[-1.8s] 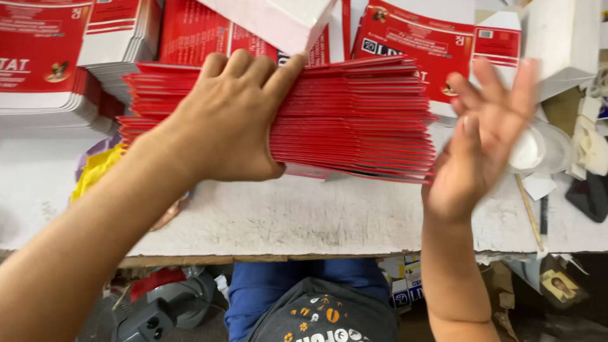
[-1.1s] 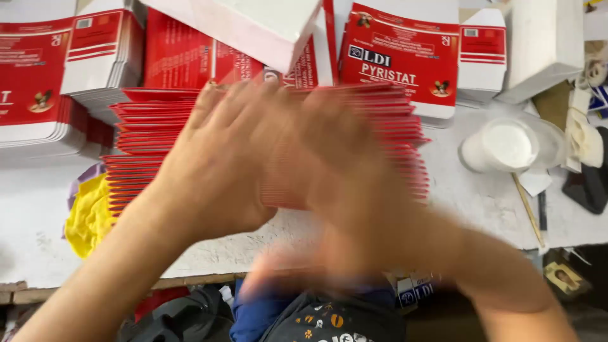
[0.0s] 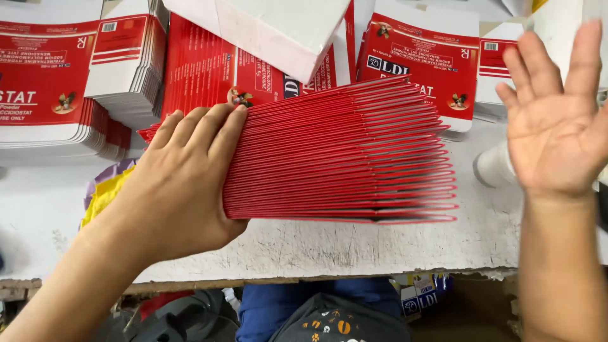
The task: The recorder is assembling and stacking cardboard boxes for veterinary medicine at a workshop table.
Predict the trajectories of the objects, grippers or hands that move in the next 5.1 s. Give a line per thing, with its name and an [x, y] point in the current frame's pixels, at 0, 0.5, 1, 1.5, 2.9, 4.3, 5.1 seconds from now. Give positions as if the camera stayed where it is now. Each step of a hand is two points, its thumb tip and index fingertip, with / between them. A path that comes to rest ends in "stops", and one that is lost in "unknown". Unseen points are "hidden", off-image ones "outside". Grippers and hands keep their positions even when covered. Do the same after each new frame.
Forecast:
bundle of folded red cartons: [304, 160] [301, 171] [281, 169] [267, 169] [303, 181] [295, 195] [309, 174]
left hand: [248, 206]/[235, 104] [269, 225]/[241, 115] [266, 226]/[234, 117] [207, 250]/[167, 110] [226, 301]/[95, 181] [212, 244]/[196, 166] [235, 262]/[92, 204]
right hand: outside/[533, 34] [565, 106]/[498, 55] [361, 269]/[319, 137] [382, 214]/[347, 87] [419, 223]/[431, 84] [353, 255]/[304, 129] [357, 222]/[337, 109]

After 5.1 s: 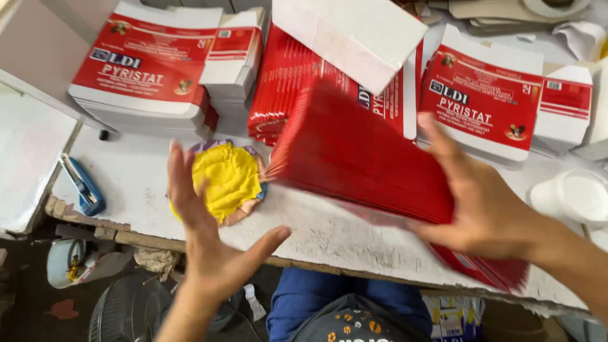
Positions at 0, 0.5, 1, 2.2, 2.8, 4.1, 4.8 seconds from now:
bundle of folded red cartons: [380, 171] [382, 173] [327, 161] [262, 57] [339, 46] [310, 43] [349, 45]
white rectangular weight block: [347, 33] [347, 33] [347, 33] [347, 33] hidden [396, 42] [511, 67]
left hand: [298, 238]/[210, 157] [303, 208]/[279, 156] [262, 187]/[234, 144] [209, 183]/[224, 167] [287, 138]/[304, 132] [284, 123]/[302, 109] [320, 106]/[329, 111]
right hand: [413, 226]/[428, 114] [406, 232]/[421, 174] [361, 218]/[396, 143] [279, 110]/[296, 48] [398, 24]/[383, 1] [369, 70]/outside [471, 41]/outside

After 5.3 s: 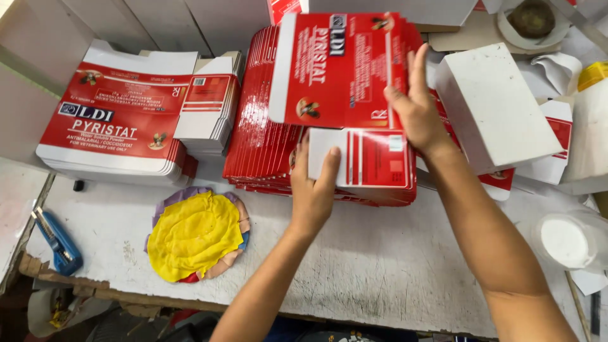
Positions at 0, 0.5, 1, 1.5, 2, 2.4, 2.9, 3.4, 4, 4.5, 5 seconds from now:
bundle of folded red cartons: [344, 95] [325, 87] [324, 89] [327, 89] [324, 95] [324, 93] [319, 99] [319, 101] [327, 104] [318, 97] [320, 108]
white rectangular weight block: [499, 106] [499, 106] [499, 106] [499, 106] [476, 109] [433, 51] [351, 65] [366, 63] [366, 63] [344, 61] [351, 73]
left hand: [340, 152]/[330, 137] [350, 134]/[314, 75] [362, 166]/[340, 107] [360, 161]/[336, 106] [357, 164]/[332, 109] [359, 166]/[334, 109] [345, 156]/[327, 128] [235, 93]/[216, 76] [260, 85]/[238, 62] [369, 151]/[318, 104] [373, 178]/[340, 146]
right hand: [394, 82]/[430, 43] [345, 87]/[370, 45] [399, 50]/[422, 38] [418, 57]/[434, 42] [457, 119]/[518, 52] [428, 68]/outside [334, 75]/outside [464, 62]/[455, 57] [446, 69]/[411, 58] [361, 48]/outside [393, 117]/[368, 22]

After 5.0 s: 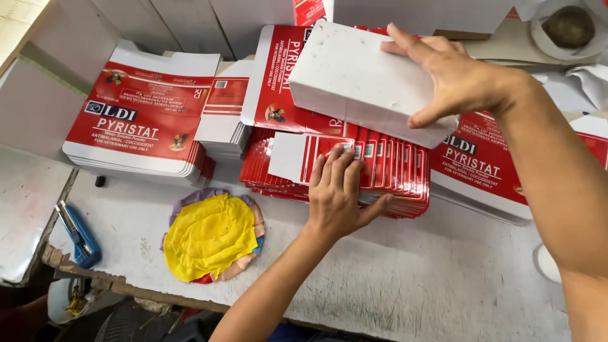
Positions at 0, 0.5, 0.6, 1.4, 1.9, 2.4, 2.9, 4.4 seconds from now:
white rectangular weight block: [372, 81] [384, 66] stops
left hand: [389, 191]/[357, 156] [309, 167]/[294, 145] [277, 156]/[263, 138] [267, 155]/[262, 138] [444, 257]/[455, 241] [430, 232]/[437, 223] [428, 226]/[433, 224] [426, 227]/[430, 227]
right hand: [414, 129]/[393, 28] [518, 98]/[531, 70] [483, 124]/[468, 101] [471, 152]/[470, 126] [489, 179]/[474, 173] [448, 184]/[450, 183] [451, 183]/[447, 178] [471, 206]/[459, 224]

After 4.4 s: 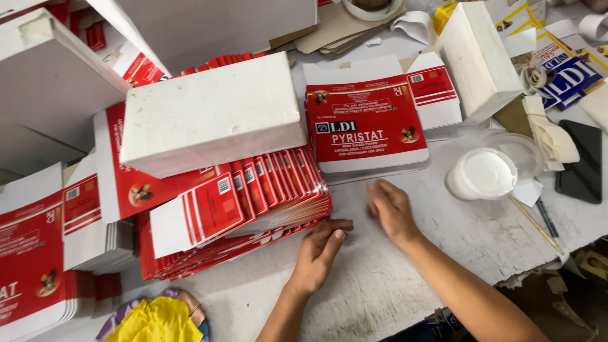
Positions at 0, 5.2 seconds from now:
left hand: [342, 231]/[350, 226] [329, 235]/[340, 241]
right hand: [373, 188]/[375, 206] [312, 332]/[317, 331]

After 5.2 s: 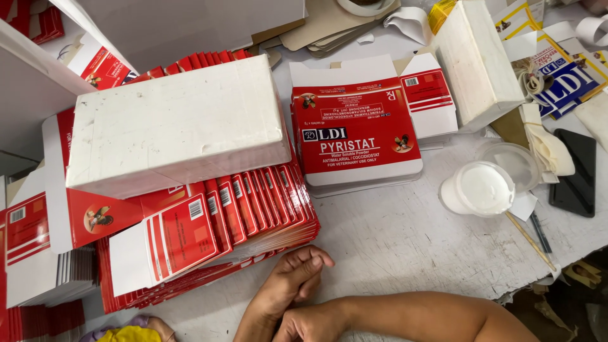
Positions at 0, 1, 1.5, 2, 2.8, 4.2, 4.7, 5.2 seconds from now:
single flat red Pyristat carton: [366, 123] [368, 120] [364, 103] [360, 85] [344, 121] stops
stack of flat red-and-white carton blanks: [21, 237] [21, 237] [21, 237] [21, 237] [21, 237] outside [298, 219] [316, 281]
left hand: [319, 258]/[331, 264] [312, 271]/[323, 263] [307, 277]/[317, 265] outside/[289, 338] outside outside outside outside/[175, 315]
right hand: outside [421, 89]/[450, 38] unknown

